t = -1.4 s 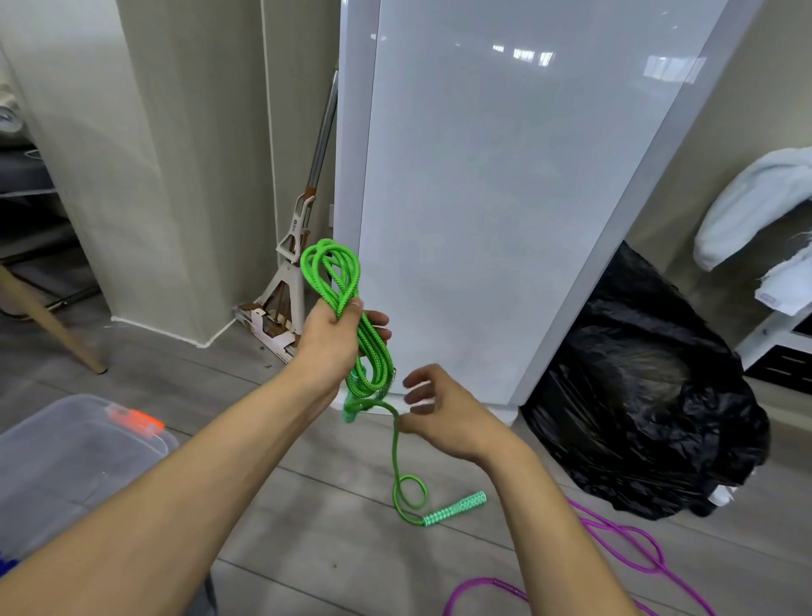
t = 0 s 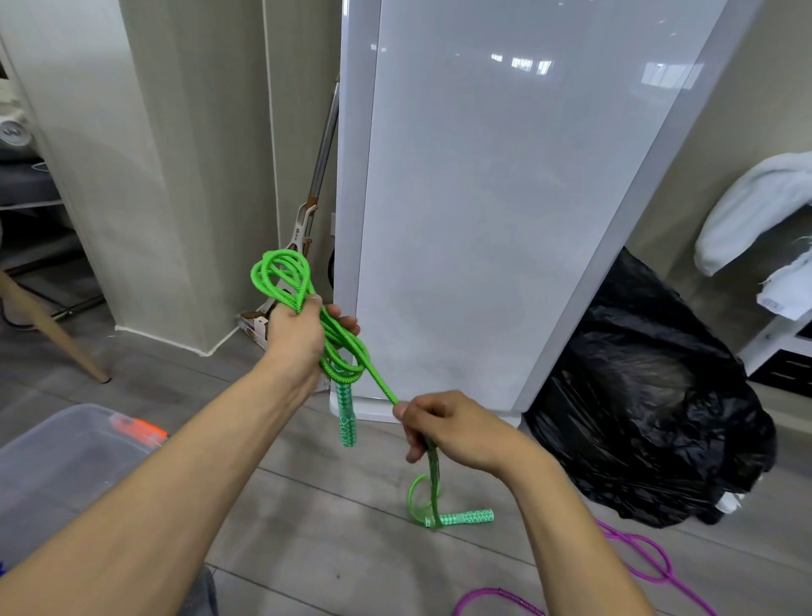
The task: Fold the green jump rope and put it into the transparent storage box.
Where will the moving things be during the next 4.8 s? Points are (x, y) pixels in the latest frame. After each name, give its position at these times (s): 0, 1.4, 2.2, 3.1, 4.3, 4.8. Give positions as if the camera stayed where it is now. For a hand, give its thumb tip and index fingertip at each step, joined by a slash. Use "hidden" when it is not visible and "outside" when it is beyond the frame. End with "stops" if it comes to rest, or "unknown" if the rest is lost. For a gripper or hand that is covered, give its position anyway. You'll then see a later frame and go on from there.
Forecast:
green jump rope: (327, 330) (412, 363) (318, 329) (387, 365) (410, 357) (374, 379)
left hand: (316, 296)/(320, 299) (421, 375)/(422, 374) (322, 329)/(320, 332) (392, 341)/(397, 351) (420, 368)/(425, 362) (386, 391)/(380, 388)
right hand: (395, 411)/(413, 445) (428, 362)/(426, 380) (475, 374)/(473, 401) (405, 371)/(401, 386) (435, 355)/(434, 375) (428, 383)/(432, 398)

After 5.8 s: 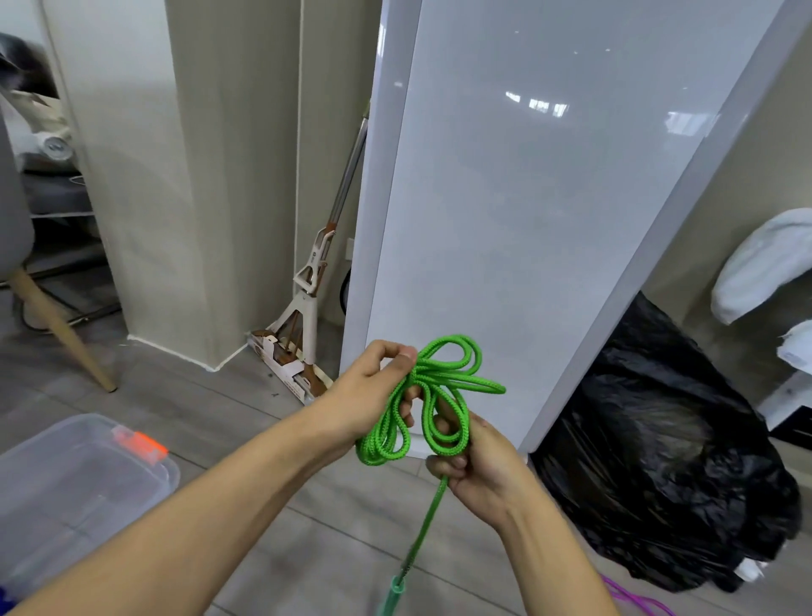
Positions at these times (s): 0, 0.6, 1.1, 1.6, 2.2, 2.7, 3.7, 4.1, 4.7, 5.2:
green jump rope: (421, 384) (399, 423) (427, 383) (399, 434) (423, 401) (396, 381) (396, 396) (389, 393) (381, 396) (381, 388)
left hand: (413, 350)/(413, 363) (417, 391)/(394, 396) (406, 360)/(413, 368) (400, 392)/(380, 391) (435, 372)/(428, 398) (406, 364)/(405, 370) (403, 366)/(395, 375) (401, 358)/(400, 371) (384, 356)/(389, 372) (375, 346)/(387, 355)
right hand: (434, 410)/(433, 415) (426, 422)/(417, 439) (432, 403)/(427, 418) (430, 433)/(429, 448) (464, 423)/(459, 444) (453, 382)/(436, 402) (435, 380)/(444, 392) (438, 380)/(441, 393) (412, 392)/(416, 400) (383, 435)/(398, 376)

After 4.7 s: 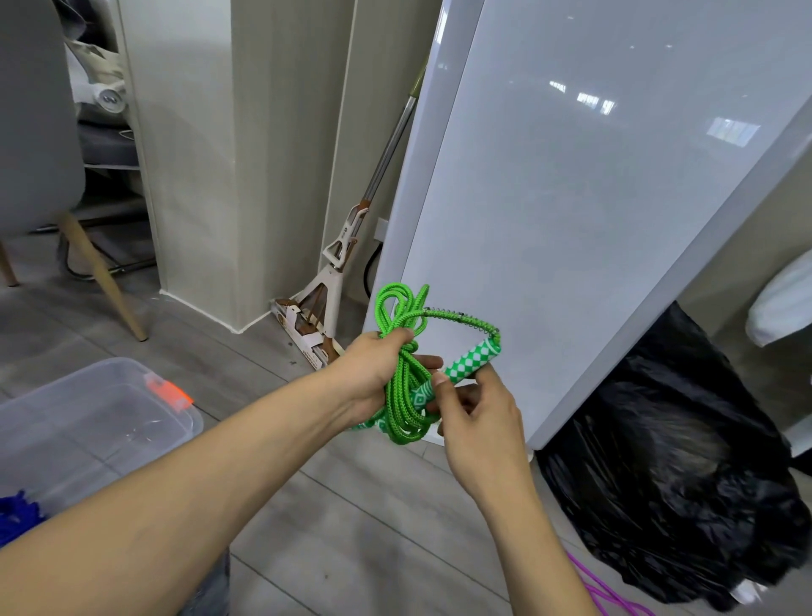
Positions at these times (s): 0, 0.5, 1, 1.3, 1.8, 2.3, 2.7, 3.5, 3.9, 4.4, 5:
green jump rope: (409, 371) (409, 364) (363, 334) (378, 349) (321, 355) (310, 367) (359, 379) (363, 396) (217, 398) (95, 423) (77, 501)
left hand: (414, 334)/(417, 349) (406, 323)/(417, 333) (347, 301)/(364, 301) (391, 308)/(386, 319) (308, 326)/(297, 327) (311, 320)/(303, 328) (369, 352)/(375, 352) (334, 413)/(362, 373) (198, 415)/(221, 377) (71, 438)/(88, 411) (47, 511)/(101, 481)
right hand: (441, 370)/(444, 378) (409, 407)/(428, 354) (409, 460)/(414, 446) (360, 423)/(409, 366) (360, 450)/(371, 462) (414, 485)/(419, 480) (462, 451)/(454, 434) (379, 436)/(385, 383) (219, 439)/(230, 381) (94, 459)/(100, 409) (92, 465)/(102, 457)

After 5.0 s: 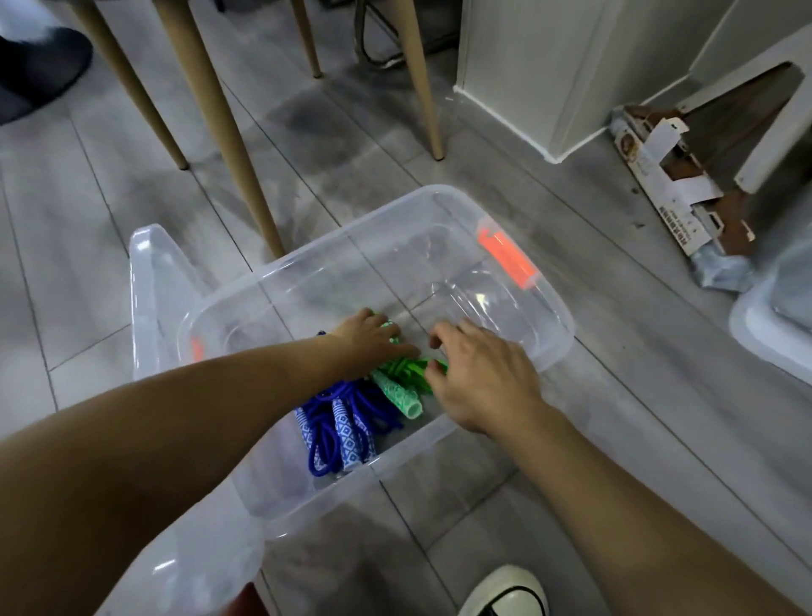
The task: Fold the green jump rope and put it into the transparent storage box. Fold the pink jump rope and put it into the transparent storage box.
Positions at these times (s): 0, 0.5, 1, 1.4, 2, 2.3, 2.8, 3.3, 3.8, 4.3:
left hand: (371, 362)/(414, 343) (406, 352)/(427, 334) (647, 356)/(684, 318) unknown
right hand: (427, 352)/(434, 339) (468, 336)/(462, 300) (810, 394)/(795, 296) unknown

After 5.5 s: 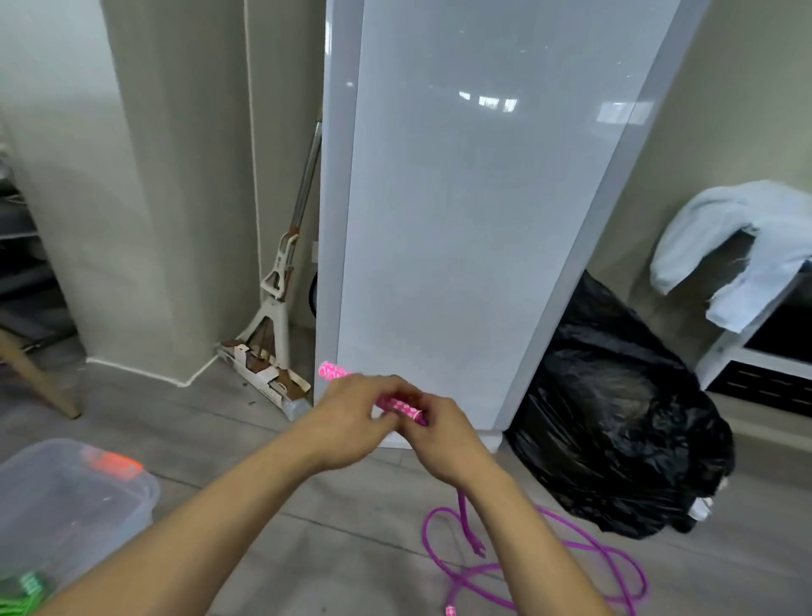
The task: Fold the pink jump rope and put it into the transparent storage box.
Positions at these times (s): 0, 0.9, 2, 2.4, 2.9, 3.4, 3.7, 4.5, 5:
pink jump rope: (464, 514) (482, 486) (427, 373) (390, 408) (353, 412) (357, 441) (394, 423) (345, 369) (382, 409)
left hand: (395, 408)/(417, 383) (368, 402)/(373, 411) (365, 385)/(381, 395) (397, 391)/(412, 395) (321, 360)/(329, 360) (332, 349)/(341, 360) (397, 386)/(404, 399) (325, 355)/(330, 372) (385, 383)/(395, 390)
right hand: (390, 409)/(391, 419) (445, 406)/(448, 415) (455, 388)/(434, 397) (401, 397)/(404, 404) (384, 429)/(377, 451) (424, 403)/(422, 425) (411, 398)/(407, 417) (454, 400)/(449, 421) (411, 392)/(401, 412)

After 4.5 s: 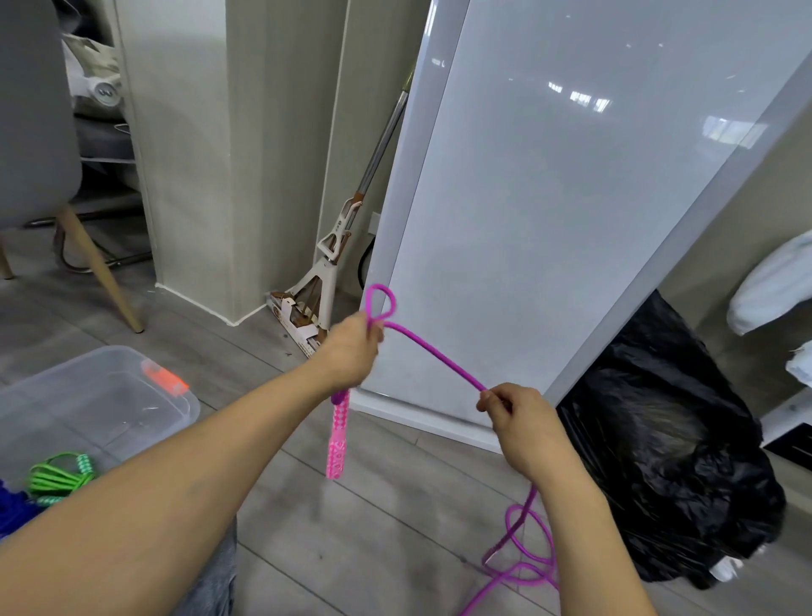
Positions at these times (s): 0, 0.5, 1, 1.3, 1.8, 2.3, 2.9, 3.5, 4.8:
pink jump rope: (393, 333) (421, 378) (401, 366) (359, 358) (434, 379) (427, 381) (398, 355) (422, 375) (442, 382)
left hand: (372, 319)/(372, 337) (425, 358)/(433, 367) (393, 333)/(404, 339) (345, 308)/(357, 314) (443, 365)/(446, 376) (440, 381)/(423, 389) (399, 335)/(407, 336) (433, 354)/(440, 368) (450, 387)/(460, 388)
right hand: (490, 390)/(481, 410) (450, 372)/(435, 389) (426, 394)/(422, 421) (451, 423)/(454, 454) (453, 377)/(447, 396) (460, 391)/(465, 410) (495, 371)/(486, 401) (434, 380)/(421, 392) (460, 385)/(451, 407)

